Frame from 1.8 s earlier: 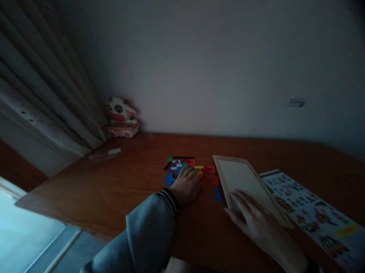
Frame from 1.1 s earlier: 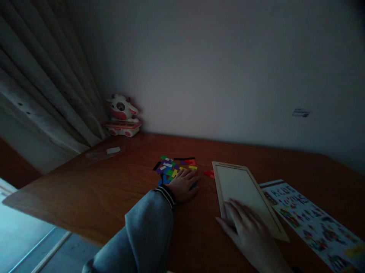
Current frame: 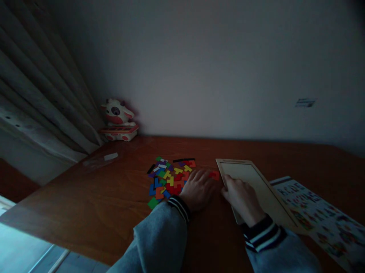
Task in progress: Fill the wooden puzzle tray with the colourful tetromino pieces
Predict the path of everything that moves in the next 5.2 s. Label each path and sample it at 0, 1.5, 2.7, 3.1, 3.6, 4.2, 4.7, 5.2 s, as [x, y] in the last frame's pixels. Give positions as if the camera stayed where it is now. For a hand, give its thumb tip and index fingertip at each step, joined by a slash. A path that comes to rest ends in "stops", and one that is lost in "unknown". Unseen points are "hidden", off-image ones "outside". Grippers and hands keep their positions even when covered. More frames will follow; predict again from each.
wooden puzzle tray: [251, 190] [219, 185] [220, 189] [214, 193] [214, 193] [216, 194] [218, 193] [219, 202]
pile of colourful puzzle pieces: [174, 179] [164, 172] stops
left hand: [215, 189]/[216, 181] [190, 178]/[189, 170] [186, 208]/[182, 179] [178, 189]/[179, 179] [178, 182]/[172, 171] [184, 182]/[184, 174] [188, 177]/[190, 174] [189, 178]/[190, 174]
right hand: [227, 187]/[226, 184] [197, 205]/[198, 188] [192, 223]/[189, 201] [193, 223]/[186, 207] [192, 221]/[193, 198] [212, 203]/[210, 186] [214, 195]/[211, 185] [216, 192]/[213, 183]

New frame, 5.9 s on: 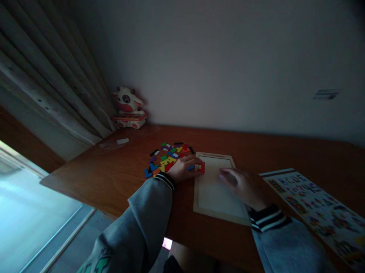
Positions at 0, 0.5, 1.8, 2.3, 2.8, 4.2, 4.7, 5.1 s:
orange U-shaped piece: [200, 168] [216, 172] [207, 185] [207, 194] [208, 200] stops
orange notched piece: hidden hidden hidden hidden [197, 166] [214, 173] stops
orange block piece: hidden hidden hidden hidden hidden hidden [195, 168] [208, 185]
left hand: [203, 174]/[203, 166] [207, 175]/[208, 167] [187, 163]/[187, 156] [187, 163]/[186, 156] [198, 169]/[198, 159] unknown
right hand: [221, 176]/[219, 172] [214, 172]/[211, 167] [208, 188]/[206, 180] [206, 201]/[208, 192] [206, 189]/[207, 190] [213, 174]/[214, 181] [213, 174]/[212, 168] [215, 173]/[212, 168]

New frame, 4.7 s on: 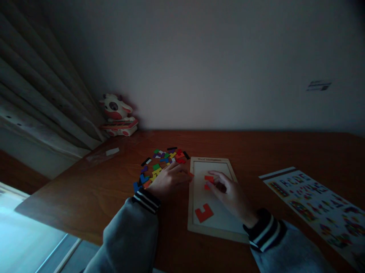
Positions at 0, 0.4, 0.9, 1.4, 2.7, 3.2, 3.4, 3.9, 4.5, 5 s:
orange U-shaped piece: [205, 214] [205, 214] [205, 214] [205, 214] [204, 215] [202, 217] [201, 219] stops
orange notched piece: [209, 182] [211, 182] [209, 184] [208, 189] [213, 191] [213, 191] [212, 193] [223, 203] [222, 219] [223, 217]
orange block piece: [189, 177] [204, 195] [206, 193] [204, 193] [206, 193] [206, 194] [205, 195] [215, 206] [215, 223] [217, 224]
left hand: [187, 180]/[192, 180] [198, 194]/[206, 196] [192, 199]/[208, 200] [192, 202]/[207, 200] [199, 208]/[204, 199] [199, 223]/[201, 192] [197, 226]/[202, 192] [195, 229]/[202, 193] [195, 229]/[202, 195] [189, 174]/[187, 165]
right hand: [209, 182]/[207, 174] [211, 181]/[207, 175] [211, 181]/[209, 177] [207, 187]/[205, 187] [206, 197]/[204, 189] [206, 197]/[204, 188] [205, 201]/[204, 190] [216, 213]/[213, 200] [214, 222]/[213, 217] [207, 197]/[208, 203]

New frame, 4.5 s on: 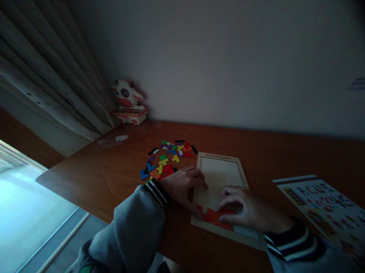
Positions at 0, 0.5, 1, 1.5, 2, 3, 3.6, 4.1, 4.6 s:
orange L-shaped piece: hidden hidden hidden [188, 163] [191, 159] [230, 169] [224, 173] [226, 174] [243, 198]
left hand: [199, 223]/[208, 191] [196, 168]/[195, 159] [194, 165]/[193, 160] [193, 165]/[191, 165] [194, 164]/[195, 156] [218, 204]/[228, 201] [212, 196]/[218, 193] [233, 270]/[237, 236] [218, 247]/[222, 239]
right hand: [219, 219]/[218, 213] [214, 193]/[214, 200] [213, 193]/[214, 199] [215, 190]/[214, 195] [225, 179]/[222, 182] [235, 175]/[233, 170] [233, 174]/[230, 173] [235, 175]/[230, 171] [247, 204]/[247, 194]

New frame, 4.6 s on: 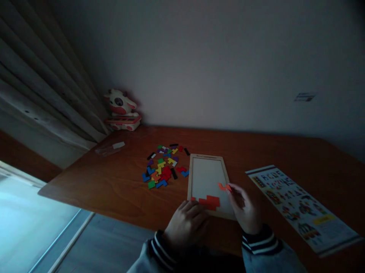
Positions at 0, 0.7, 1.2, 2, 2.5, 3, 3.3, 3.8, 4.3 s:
orange notched piece: [214, 200] [214, 200] [214, 200] [215, 200] [218, 200] [220, 201] [224, 203] [225, 205] [217, 203]
orange block piece: [209, 206] [209, 206] hidden hidden [213, 205] [214, 206] [220, 207] [220, 209] [212, 207]
orange L-shaped piece: [224, 187] [219, 189] [198, 192] [201, 195] [201, 195] [202, 199] stops
left hand: [207, 222]/[210, 217] [208, 224]/[212, 218] [204, 218]/[209, 217] [203, 217]/[209, 207] [207, 219]/[209, 205] [203, 216]/[210, 205] stops
right hand: [227, 191]/[227, 184] [219, 192]/[218, 184] [196, 189]/[195, 188] [212, 204]/[207, 194] [218, 209]/[212, 203] [220, 211]/[214, 204] [228, 214]/[223, 204] [229, 221]/[226, 205] [219, 220]/[215, 211]

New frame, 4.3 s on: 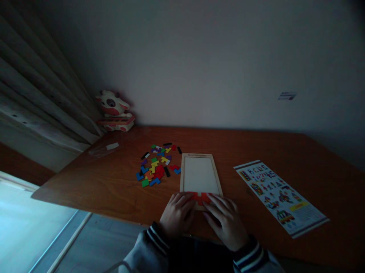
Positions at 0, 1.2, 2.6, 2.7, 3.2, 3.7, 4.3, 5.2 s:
blue puzzle piece: hidden hidden [164, 192] [165, 193] [191, 197] [220, 202] stops
left hand: [192, 208]/[198, 201] [192, 209]/[197, 202] [167, 194]/[167, 186] [168, 195]/[169, 188] [203, 222]/[204, 213] [206, 225]/[206, 207] [206, 224]/[208, 207] [200, 211]/[206, 207]
right hand: [208, 212]/[205, 204] [219, 209]/[218, 200] [224, 209]/[227, 199] [225, 209]/[226, 200] [204, 224]/[199, 217] [224, 205]/[224, 198] [216, 201]/[218, 193] [211, 202]/[219, 192]

